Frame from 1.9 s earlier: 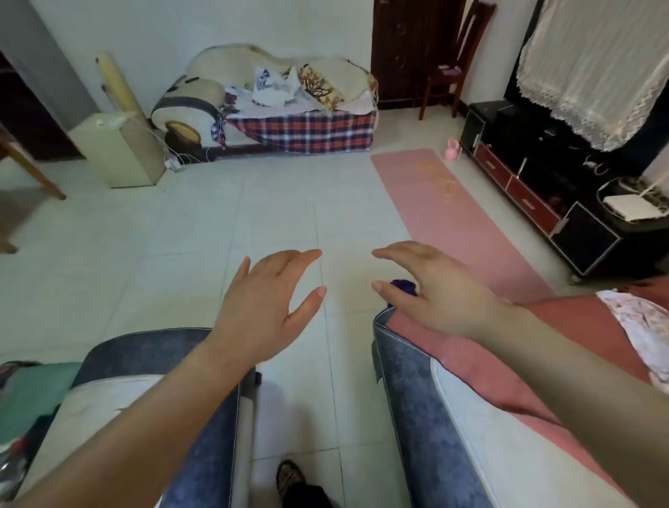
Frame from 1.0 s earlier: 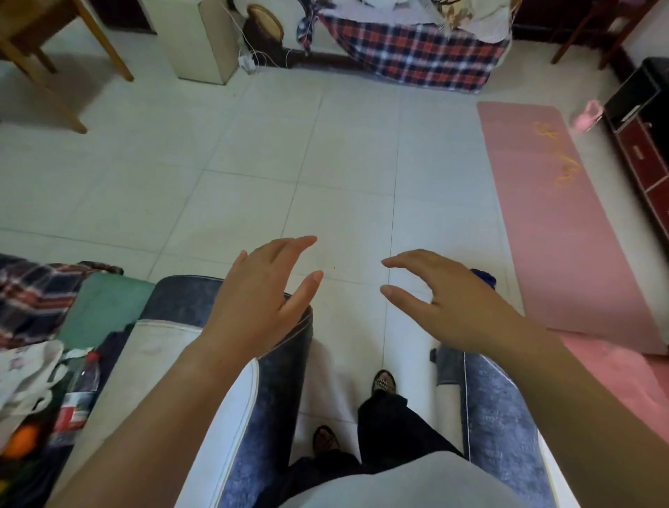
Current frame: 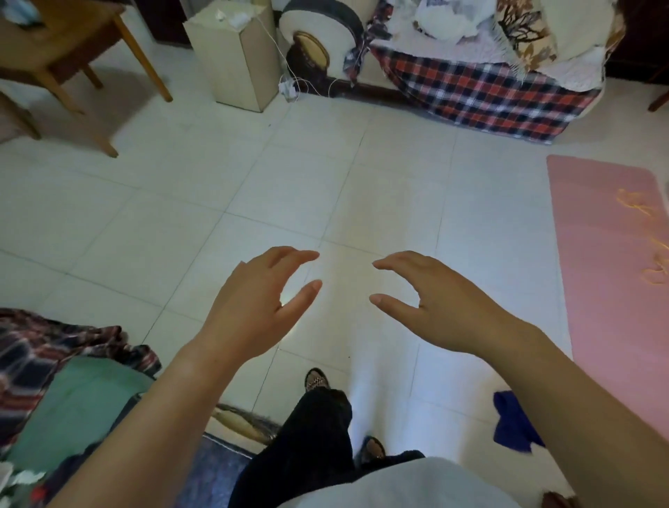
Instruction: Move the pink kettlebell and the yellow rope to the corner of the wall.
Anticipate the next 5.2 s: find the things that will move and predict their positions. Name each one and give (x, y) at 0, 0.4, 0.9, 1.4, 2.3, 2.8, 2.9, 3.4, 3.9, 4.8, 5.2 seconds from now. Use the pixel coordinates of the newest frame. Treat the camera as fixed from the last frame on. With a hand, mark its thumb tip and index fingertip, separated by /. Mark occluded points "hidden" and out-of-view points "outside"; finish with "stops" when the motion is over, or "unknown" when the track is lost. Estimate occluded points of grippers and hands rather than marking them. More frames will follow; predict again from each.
left hand: (319, 279)/(321, 249) (213, 148)/(214, 126) (209, 47)/(213, 35) outside outside outside outside outside outside outside outside
right hand: (370, 294)/(367, 259) (227, 142)/(230, 126) (231, 45)/(236, 35) outside outside outside outside outside outside outside outside

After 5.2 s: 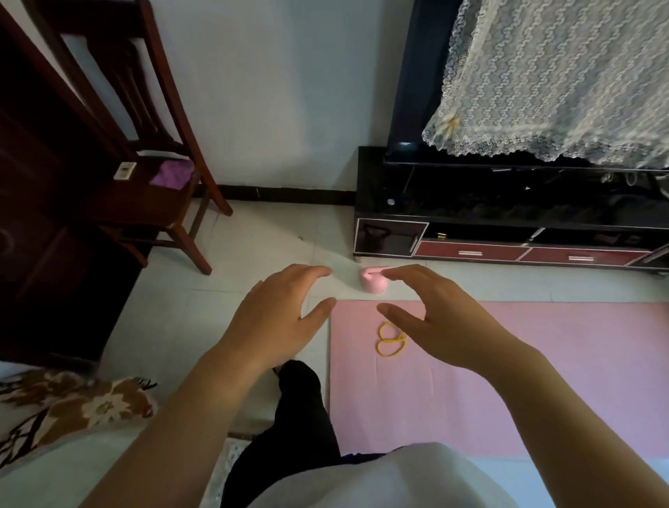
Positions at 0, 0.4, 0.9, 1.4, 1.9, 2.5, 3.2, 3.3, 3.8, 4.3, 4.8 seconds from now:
left hand: (336, 296)/(334, 261) (243, 159)/(251, 144) (243, 93)/(251, 84) (296, 69)/(309, 63) (316, 87)/(335, 87) (346, 157)/(359, 158) (361, 242)/(369, 241) (364, 250)/(370, 248) (369, 264)/(375, 261) (373, 273)/(379, 265) (365, 268)/(373, 267)
right hand: (376, 306)/(376, 268) (262, 168)/(271, 152) (256, 98)/(265, 88) (307, 77)/(320, 70) (315, 95)/(339, 95) (351, 171)/(367, 170) (370, 251)/(377, 251) (375, 258)/(383, 258) (379, 269)/(388, 265) (379, 271)/(386, 264) (378, 275)/(382, 269)

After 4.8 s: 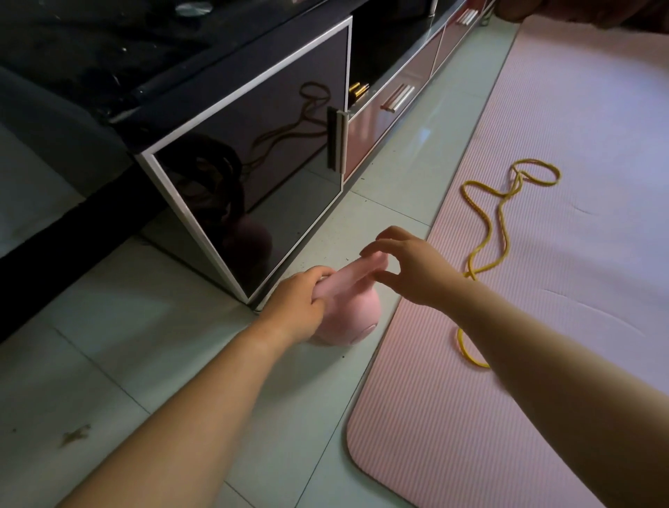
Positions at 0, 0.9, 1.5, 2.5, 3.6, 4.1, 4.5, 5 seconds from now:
pink kettlebell: (348, 304) (336, 316) (280, 383) (71, 389) outside outside outside outside
left hand: (327, 297)/(337, 273) (318, 308)/(321, 294) (235, 388)/(238, 371) outside outside outside outside outside
right hand: (369, 274)/(359, 254) (349, 296)/(342, 279) (276, 363)/(264, 335) outside outside outside outside outside

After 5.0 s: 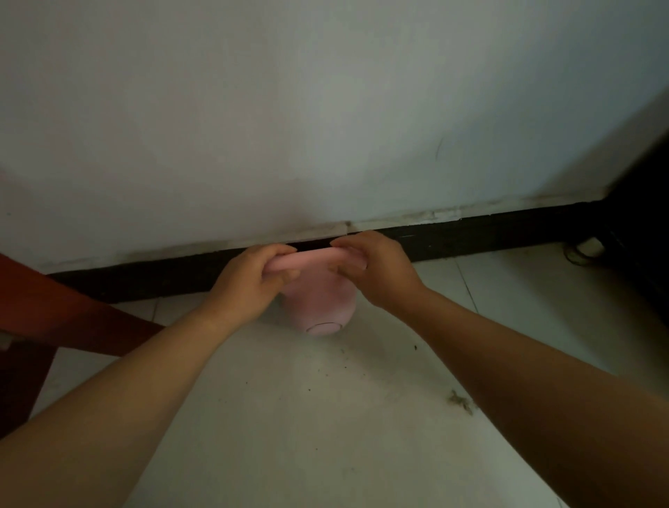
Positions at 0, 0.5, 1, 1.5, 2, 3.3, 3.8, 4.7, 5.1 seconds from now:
left hand: (295, 270)/(296, 247) (387, 268)/(371, 252) outside outside outside outside outside outside outside
right hand: (331, 263)/(332, 236) (466, 297)/(464, 286) outside outside unknown

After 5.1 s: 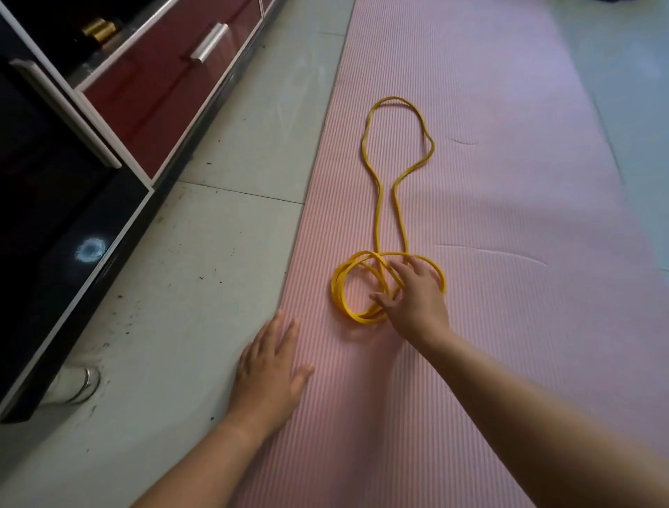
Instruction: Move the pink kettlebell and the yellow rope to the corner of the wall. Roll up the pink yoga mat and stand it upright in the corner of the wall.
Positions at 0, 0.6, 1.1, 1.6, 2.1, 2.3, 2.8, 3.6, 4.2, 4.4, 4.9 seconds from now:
yellow rope: (385, 248) (387, 254) (381, 253) (344, 279) hidden hidden hidden outside outside stops
left hand: (310, 368)/(293, 336) (309, 374)/(294, 325) (277, 403)/(259, 347) outside/(33, 420) unknown
right hand: (371, 294)/(387, 261) (364, 331)/(362, 314) (342, 301)/(342, 293) (202, 396)/(199, 368) unknown

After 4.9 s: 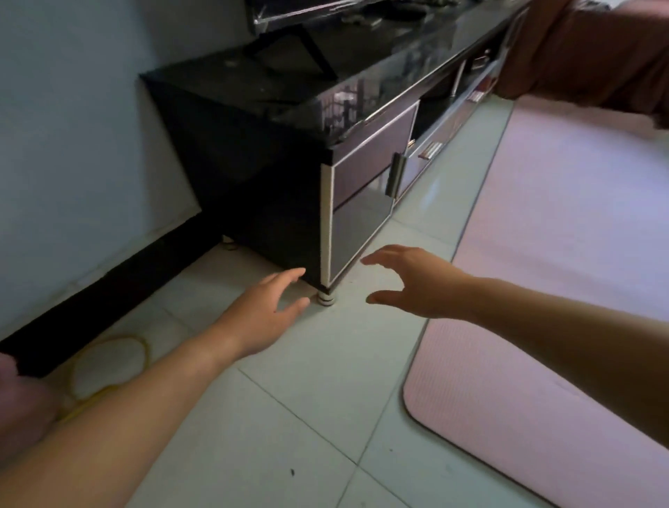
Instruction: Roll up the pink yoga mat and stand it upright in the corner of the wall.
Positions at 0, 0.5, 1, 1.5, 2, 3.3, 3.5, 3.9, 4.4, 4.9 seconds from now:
pink yoga mat: (565, 251) (565, 251) (565, 251) (565, 251) (565, 251) (574, 303) (572, 281) (567, 269) (568, 275) (564, 280)
left hand: (307, 296)/(307, 262) (511, 264)/(504, 239) (545, 282)/(543, 265) (528, 407)/(530, 376) (523, 434)/(532, 397) (584, 408)/(575, 394) (566, 374)/(563, 364) (570, 335)/(569, 325) (558, 338)/(557, 332) (542, 382)/(554, 346)
right hand: (363, 296)/(355, 256) (551, 263)/(540, 235) (596, 292)/(594, 273) (566, 414)/(576, 388) (551, 468)/(551, 446) (601, 408)/(595, 407) (610, 377)/(605, 376) (615, 384)/(617, 369) (572, 396)/(585, 352) (575, 386)/(581, 353)

